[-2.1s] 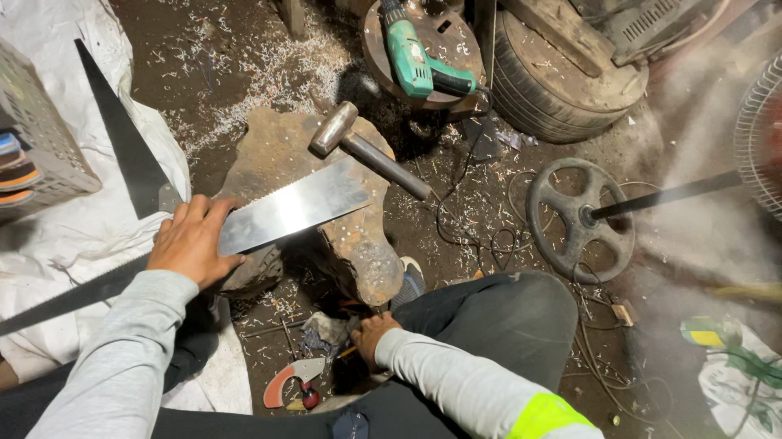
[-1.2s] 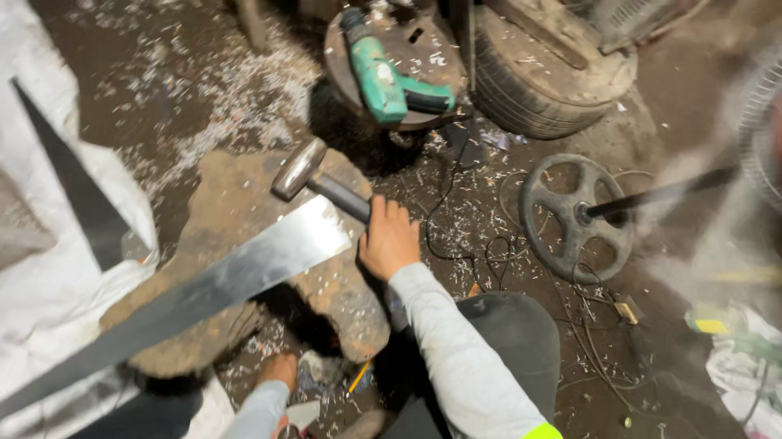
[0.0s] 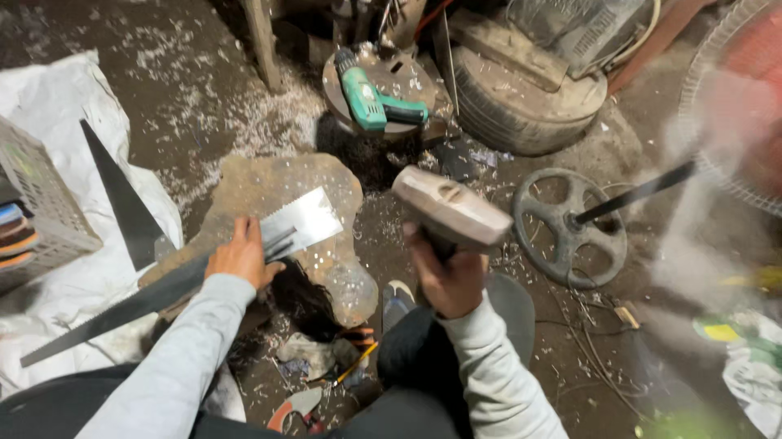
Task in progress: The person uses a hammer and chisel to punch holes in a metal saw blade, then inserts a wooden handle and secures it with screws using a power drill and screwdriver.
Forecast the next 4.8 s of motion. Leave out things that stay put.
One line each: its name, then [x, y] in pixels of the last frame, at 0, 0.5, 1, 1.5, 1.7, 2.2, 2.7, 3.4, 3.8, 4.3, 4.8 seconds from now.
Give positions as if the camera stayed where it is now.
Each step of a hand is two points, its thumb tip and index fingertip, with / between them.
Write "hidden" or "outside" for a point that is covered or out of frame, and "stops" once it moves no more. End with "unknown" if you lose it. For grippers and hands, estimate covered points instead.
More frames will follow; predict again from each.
long shiny steel saw blade: [195, 276] [176, 281] [184, 280] [155, 288] [167, 285] [177, 282] [174, 285] [188, 281] stops
short sledge hammer with dark handle: [450, 238] [401, 270] [435, 286] [418, 272] [412, 273] [407, 275] [407, 276] [400, 275] [404, 273] [399, 276] [399, 277]
steel rod punch (chisel): [250, 250] [230, 249] [239, 249] [191, 242] [211, 243] [233, 250] [228, 250] [269, 179] [276, 181] stops
left hand: [277, 270]/[253, 223] [257, 275]/[230, 223] [261, 275]/[240, 226] [228, 268]/[195, 222] [247, 271]/[218, 221] [261, 270]/[241, 221] [258, 273]/[238, 227] [280, 151]/[281, 189] [266, 151]/[275, 188] stops
right hand: [408, 234]/[419, 215] [361, 251]/[370, 240] [414, 289]/[419, 298] [399, 283]/[398, 290] [390, 283]/[392, 293] [387, 288]/[389, 296] [389, 289]/[389, 296] [381, 291]/[386, 300] stops

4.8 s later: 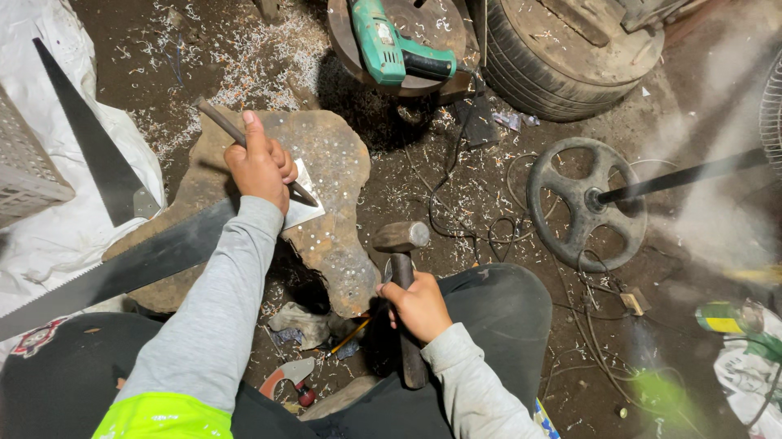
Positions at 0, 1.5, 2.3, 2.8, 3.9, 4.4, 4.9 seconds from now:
short sledge hammer with dark handle: [402, 271] [403, 273] [403, 277] [403, 279] hidden [514, 220] [416, 306]
steel rod punch (chisel): [258, 155] [265, 164] [261, 166] [274, 167] [338, 204] [294, 166] [291, 173]
left hand: [245, 111]/[256, 159] [262, 131]/[279, 173] [255, 129]/[270, 172] [278, 134]/[291, 175] [355, 190]/[355, 194] [308, 142]/[316, 175] [301, 144]/[311, 184]
right hand: [380, 287]/[385, 295] [382, 289]/[387, 298] [382, 293]/[388, 300] [384, 294]/[391, 295] [594, 196]/[582, 183] [503, 274]/[507, 254] [411, 324]/[417, 337]

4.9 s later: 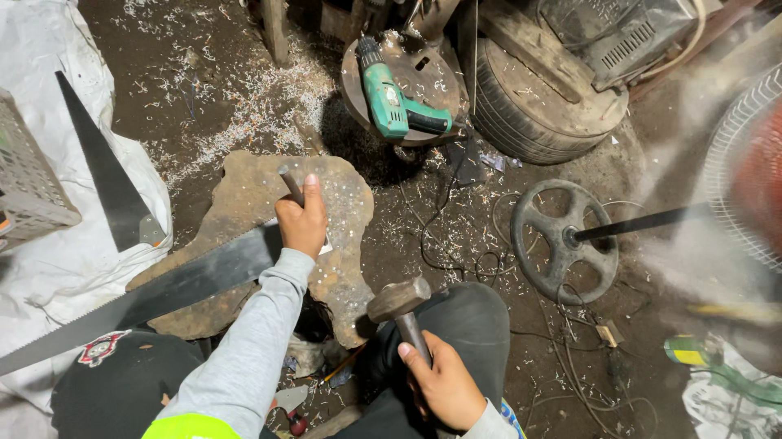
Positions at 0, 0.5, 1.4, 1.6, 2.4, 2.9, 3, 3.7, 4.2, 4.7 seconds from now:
long shiny steel saw blade: [167, 294] [167, 294] [167, 294] [167, 294] [156, 299] [180, 290] [173, 294] [163, 302] [174, 311] [170, 302]
short sledge hammer with dark handle: [411, 332] [433, 258] [426, 245] [419, 269] [380, 288] [394, 280] [400, 276] [366, 252] [402, 258] [387, 259]
steel rod punch (chisel): [301, 204] [338, 226] [344, 231] [336, 219] [199, 283] [220, 259] [238, 257] [241, 255] [242, 261] [241, 284]
left hand: [312, 179]/[318, 214] [356, 206]/[350, 221] [359, 211]/[355, 221] [357, 203]/[348, 226] [255, 281]/[248, 242] [242, 263]/[251, 246] [265, 261]/[269, 247] [287, 255]/[273, 249] [276, 269]/[274, 247] [260, 284]/[281, 258]
right hand: [406, 349]/[411, 361] [424, 284]/[435, 264] [423, 283]/[440, 278] [408, 291]/[416, 292] [372, 287]/[370, 305] [386, 284]/[385, 298] [388, 282]/[386, 293] [356, 263]/[376, 258] [392, 258]/[391, 273] [378, 266]/[378, 279]

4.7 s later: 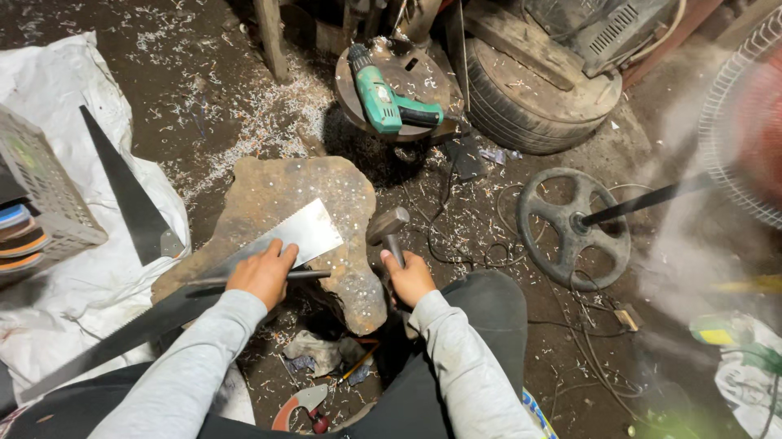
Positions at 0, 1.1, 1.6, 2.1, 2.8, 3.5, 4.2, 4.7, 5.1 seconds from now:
short sledge hammer with dark handle: [393, 248] [385, 251] [385, 251] [386, 252] [364, 274] [363, 274] [365, 274] [370, 266] [423, 220]
steel rod punch (chisel): [259, 279] [293, 189] [293, 189] [296, 192] [292, 193] [291, 195] [293, 195] [308, 201] [342, 217]
left hand: [276, 278]/[293, 253] [290, 154]/[299, 193] [293, 159]/[299, 194] [295, 162]/[301, 197] [288, 161]/[299, 198] [287, 164]/[297, 200] [292, 164]/[299, 202] [319, 176]/[325, 208] [356, 201]/[350, 216]
right hand: [385, 254]/[387, 268] [377, 257]/[386, 266] [378, 256]/[385, 264] [376, 257]/[385, 264] [358, 282]/[373, 274] [357, 284]/[373, 276] [357, 284]/[372, 277] [363, 272]/[374, 277] [415, 241]/[426, 223]

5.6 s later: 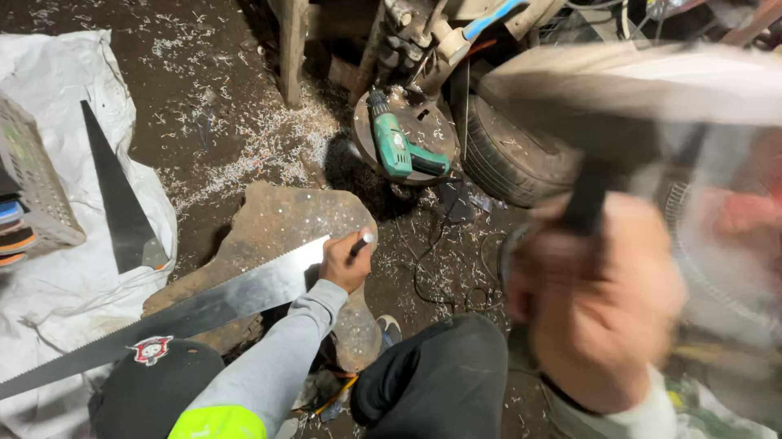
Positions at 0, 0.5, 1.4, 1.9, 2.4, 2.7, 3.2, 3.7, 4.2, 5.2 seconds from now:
short sledge hammer with dark handle: [599, 183] [491, 255] [407, 355] [393, 364] [393, 365] [393, 364] [418, 328] [399, 260] [447, 337] [628, 170]
steel rod punch (chisel): [353, 252] [319, 231] [312, 227] [306, 228] [311, 231] [311, 230] [333, 245] [348, 258] [304, 235] [341, 259]
left hand: [371, 240]/[368, 247] [329, 207]/[321, 222] [327, 208]/[327, 239] [316, 202]/[318, 235] [323, 208]/[323, 241] [325, 207]/[325, 241] [354, 226]/[341, 255] [363, 247]/[364, 253] [314, 211]/[314, 242] [356, 246]/[353, 255]
right hand: [539, 222]/[530, 202] [472, 285]/[471, 271] [401, 371]/[403, 385] [388, 381]/[386, 386] [389, 381]/[390, 388] [390, 381]/[389, 387] [405, 341]/[412, 346] [388, 278]/[407, 275] [436, 350]/[439, 365] [485, 241]/[486, 214]

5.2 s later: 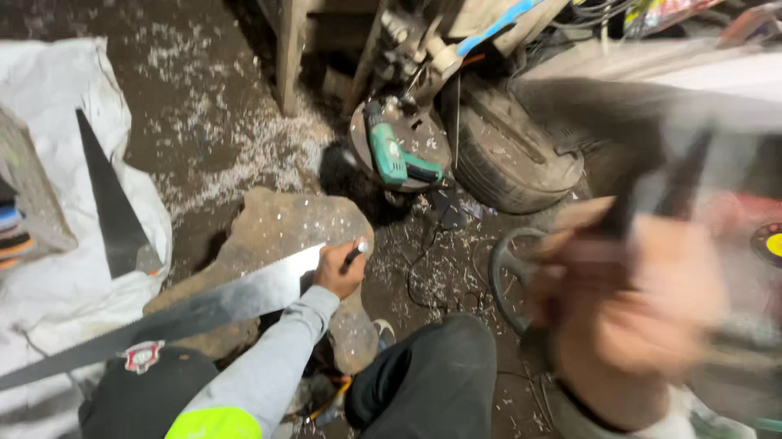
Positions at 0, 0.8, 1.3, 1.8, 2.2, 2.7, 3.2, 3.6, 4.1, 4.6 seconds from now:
long shiny steel saw blade: [183, 318] [183, 318] [183, 318] [161, 318] [170, 324] [164, 329] [176, 326] [185, 302] [174, 310] [188, 315]
short sledge hammer with dark handle: [654, 183] [393, 320] [369, 314] [372, 314] [385, 305] [353, 292] [388, 295] [384, 299] [382, 299] [388, 309]
steel rod punch (chisel): [348, 260] [340, 247] [272, 247] [233, 289] [241, 285] [242, 284] [249, 277] [258, 307] [229, 305] [240, 301]
left hand: [363, 247]/[360, 256] [361, 233]/[348, 258] [297, 234]/[288, 235] [255, 288]/[257, 270] [287, 283]/[271, 275] [290, 286]/[270, 281] [282, 287]/[278, 266] [279, 310]/[296, 275] [262, 314]/[258, 263] [279, 312]/[268, 260]
right hand: [517, 245]/[515, 220] [385, 332]/[395, 331] [361, 313]/[362, 317] [364, 314]/[362, 330] [375, 315]/[383, 318] [347, 306]/[366, 299] [380, 300]/[384, 304] [376, 304]/[377, 312] [375, 303]/[375, 313] [381, 319]/[380, 324]

